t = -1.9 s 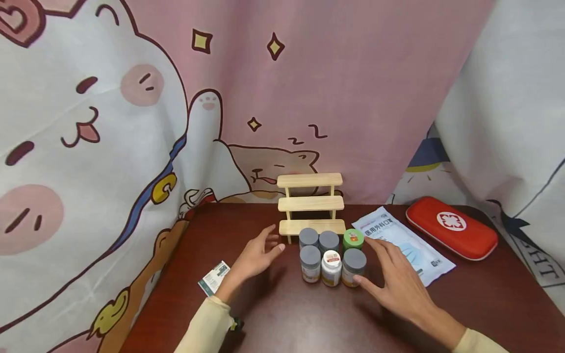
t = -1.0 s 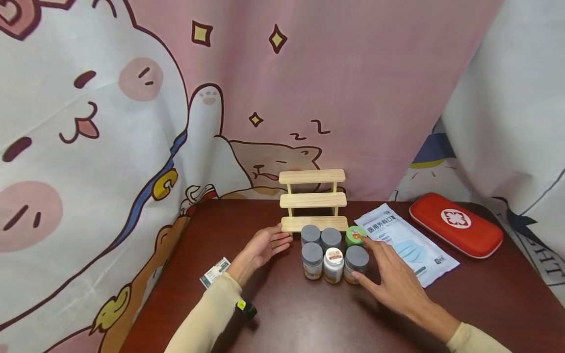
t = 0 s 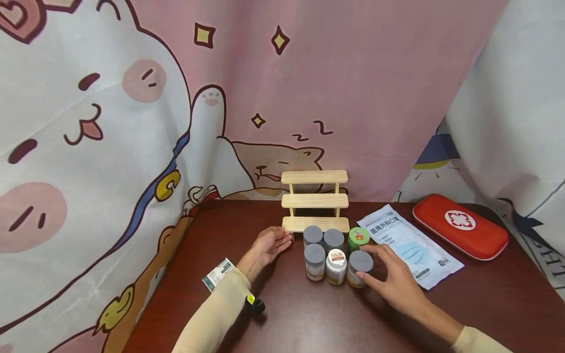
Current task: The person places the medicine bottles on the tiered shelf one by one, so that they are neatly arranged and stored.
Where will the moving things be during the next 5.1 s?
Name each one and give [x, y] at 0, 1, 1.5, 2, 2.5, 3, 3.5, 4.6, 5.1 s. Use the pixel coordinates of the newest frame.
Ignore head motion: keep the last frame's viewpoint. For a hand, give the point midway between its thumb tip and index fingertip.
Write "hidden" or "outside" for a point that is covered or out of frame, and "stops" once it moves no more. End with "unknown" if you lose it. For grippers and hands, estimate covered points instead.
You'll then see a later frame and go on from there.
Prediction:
gray-lidded medicine bottle: [359, 269] [370, 251] [364, 221] [353, 198] [334, 187] [315, 174] [300, 163] [292, 164] [292, 164]
right hand: [364, 261] [376, 241] [372, 211] [358, 184] [339, 175] [320, 161] [306, 153] [299, 152] [301, 154]

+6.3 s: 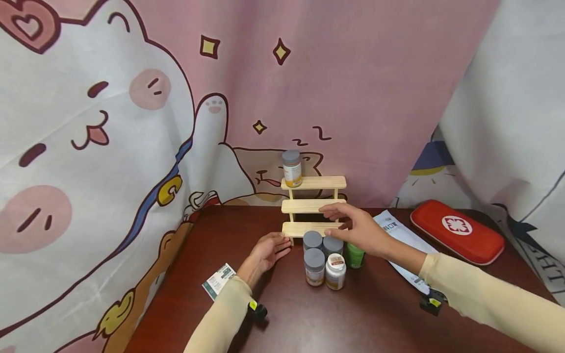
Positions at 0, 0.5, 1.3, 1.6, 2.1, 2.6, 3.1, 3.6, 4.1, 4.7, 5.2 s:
white medicine bottle: [335, 272] [335, 272] [335, 273] [336, 275] [335, 277] [339, 262] [331, 241] [328, 208] [322, 185] [316, 170] [313, 168]
right hand: [328, 221] [337, 247] [339, 263] [340, 266] [339, 268] [338, 251] [328, 226] [331, 194] [328, 172] [321, 158] [317, 157]

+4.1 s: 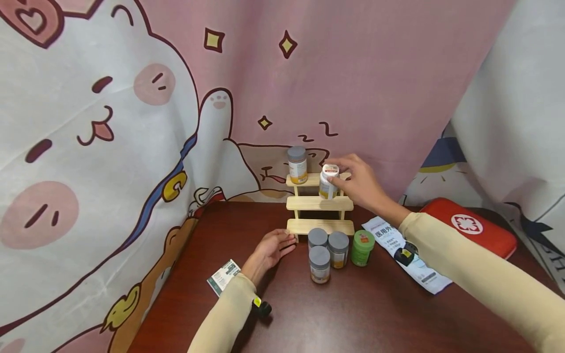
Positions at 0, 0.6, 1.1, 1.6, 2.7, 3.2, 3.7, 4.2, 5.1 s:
white medicine bottle: [328, 182] [322, 167] [319, 165] stops
right hand: [334, 170] [327, 155] [323, 153] [324, 151] [333, 181] [332, 214] [335, 237] [330, 253] [324, 257]

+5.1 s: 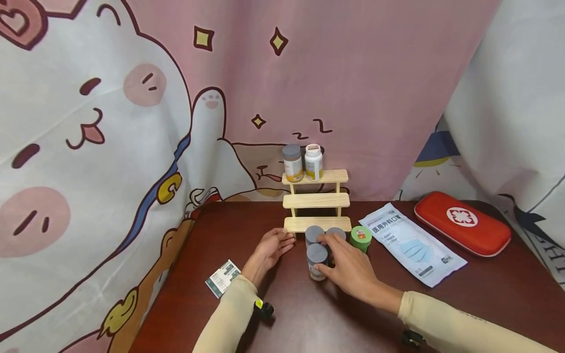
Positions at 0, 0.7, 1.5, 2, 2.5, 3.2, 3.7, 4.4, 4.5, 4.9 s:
gray-lidded medicine bottle: [317, 262] [320, 262] [323, 244] [327, 225] [337, 196] [345, 169] [344, 162] [338, 160] stops
right hand: [321, 255] [323, 255] [325, 238] [329, 215] [340, 187] [350, 161] [352, 154] [344, 150] stops

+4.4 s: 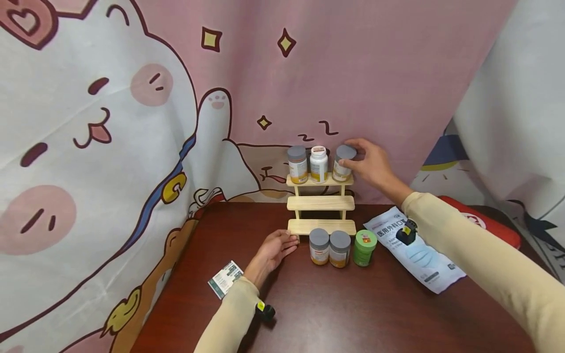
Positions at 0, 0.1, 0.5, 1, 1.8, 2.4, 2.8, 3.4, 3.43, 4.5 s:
right hand: [350, 152] [349, 151] [346, 152] [351, 154] [361, 193] [363, 221] [368, 241] stops

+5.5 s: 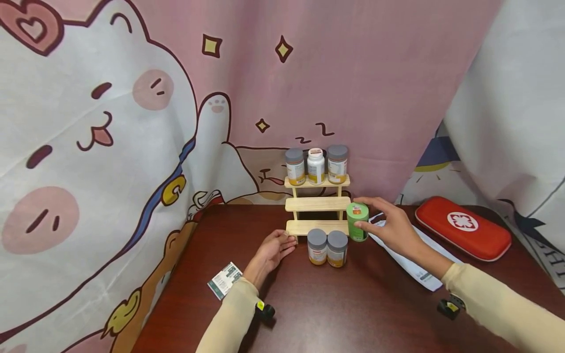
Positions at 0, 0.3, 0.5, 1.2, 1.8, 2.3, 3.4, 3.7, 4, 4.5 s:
green medicine bottle: [358, 222] [353, 213] [347, 209] [327, 202] [311, 195] [304, 193] [296, 190] stops
right hand: [362, 213] [357, 205] [352, 201] [336, 193] [319, 188] [311, 186] [304, 182] [304, 182] [309, 179] [332, 198]

